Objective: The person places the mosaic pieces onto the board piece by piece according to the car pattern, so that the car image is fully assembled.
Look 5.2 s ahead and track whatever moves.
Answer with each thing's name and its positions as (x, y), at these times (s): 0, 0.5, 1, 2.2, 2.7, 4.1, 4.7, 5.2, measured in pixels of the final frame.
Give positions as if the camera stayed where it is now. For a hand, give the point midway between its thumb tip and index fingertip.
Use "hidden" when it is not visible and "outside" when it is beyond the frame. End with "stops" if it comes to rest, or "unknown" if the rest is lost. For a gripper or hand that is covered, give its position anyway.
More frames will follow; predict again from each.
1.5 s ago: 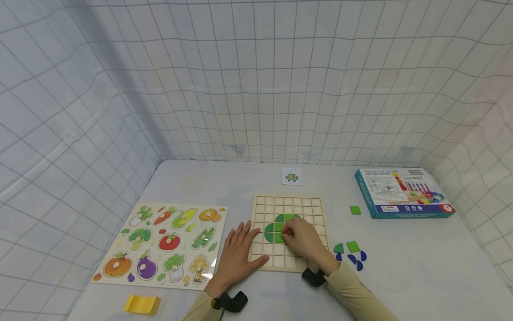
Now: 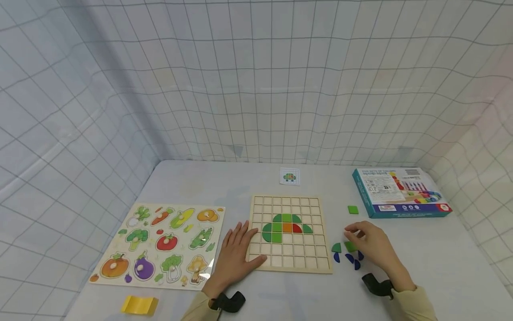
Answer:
light green square tile: (350, 246) (350, 246) (350, 244) (350, 243) (336, 235) (287, 237) stops
right hand: (336, 232) (342, 243) (340, 246) (339, 244) (323, 236) (280, 237) stops

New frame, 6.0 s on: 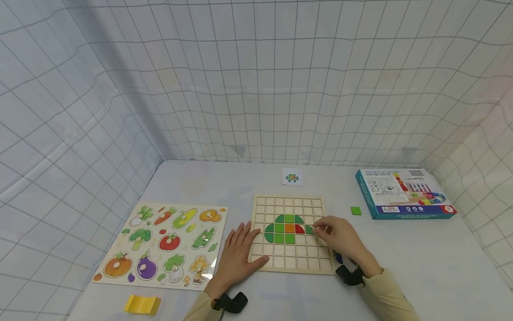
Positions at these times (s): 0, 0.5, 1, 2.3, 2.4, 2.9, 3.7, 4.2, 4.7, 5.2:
light green square tile: (356, 210) (356, 210) (356, 211) (352, 219) (351, 219) (350, 223) (341, 227) (315, 234) (303, 239) (301, 239)
right hand: (305, 230) (337, 220) (345, 216) (345, 221) (345, 223) (343, 226) (330, 228) (307, 236) (295, 240) (294, 240)

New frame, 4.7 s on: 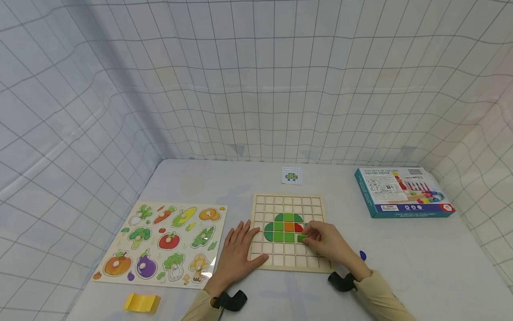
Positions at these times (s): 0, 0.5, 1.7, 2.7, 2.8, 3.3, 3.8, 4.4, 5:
right hand: (295, 239) (293, 239) (302, 238) (328, 247) (327, 248) (328, 247) (334, 246) (338, 249) (331, 241)

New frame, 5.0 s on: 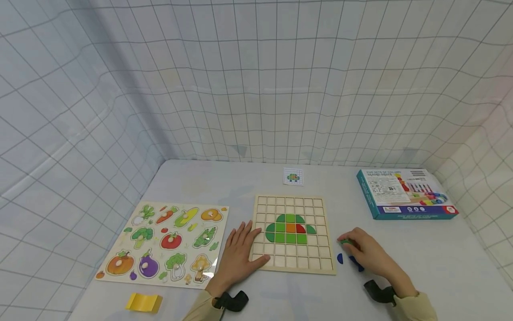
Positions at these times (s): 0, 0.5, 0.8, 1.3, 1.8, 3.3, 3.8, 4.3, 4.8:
dark green quarter-circle tile: (345, 241) (335, 242) (326, 239) (315, 241) (312, 239) stops
right hand: (332, 242) (325, 241) (319, 240) (310, 239) (306, 238) (306, 240) (326, 238) (332, 255) (331, 258)

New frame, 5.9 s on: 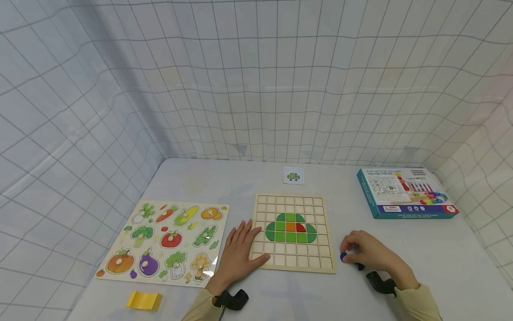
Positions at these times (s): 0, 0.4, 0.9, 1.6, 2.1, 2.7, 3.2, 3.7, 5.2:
blue semicircle tile: (343, 256) (343, 257) (343, 259) (339, 245) (308, 245) (286, 244) (278, 246) stops
right hand: (334, 255) (333, 255) (335, 258) (331, 248) (301, 248) (278, 246) (271, 248) stops

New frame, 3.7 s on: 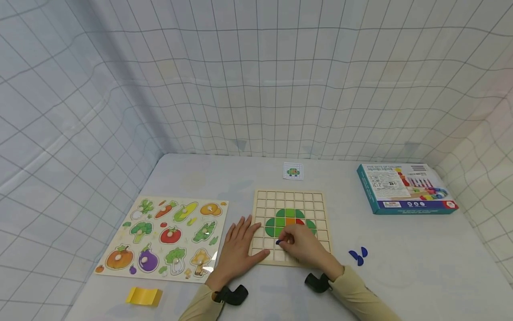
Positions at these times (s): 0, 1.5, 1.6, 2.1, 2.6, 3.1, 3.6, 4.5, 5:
right hand: (271, 244) (270, 243) (270, 243) (274, 243) (315, 244) (344, 255) (343, 256) (338, 253) (337, 253)

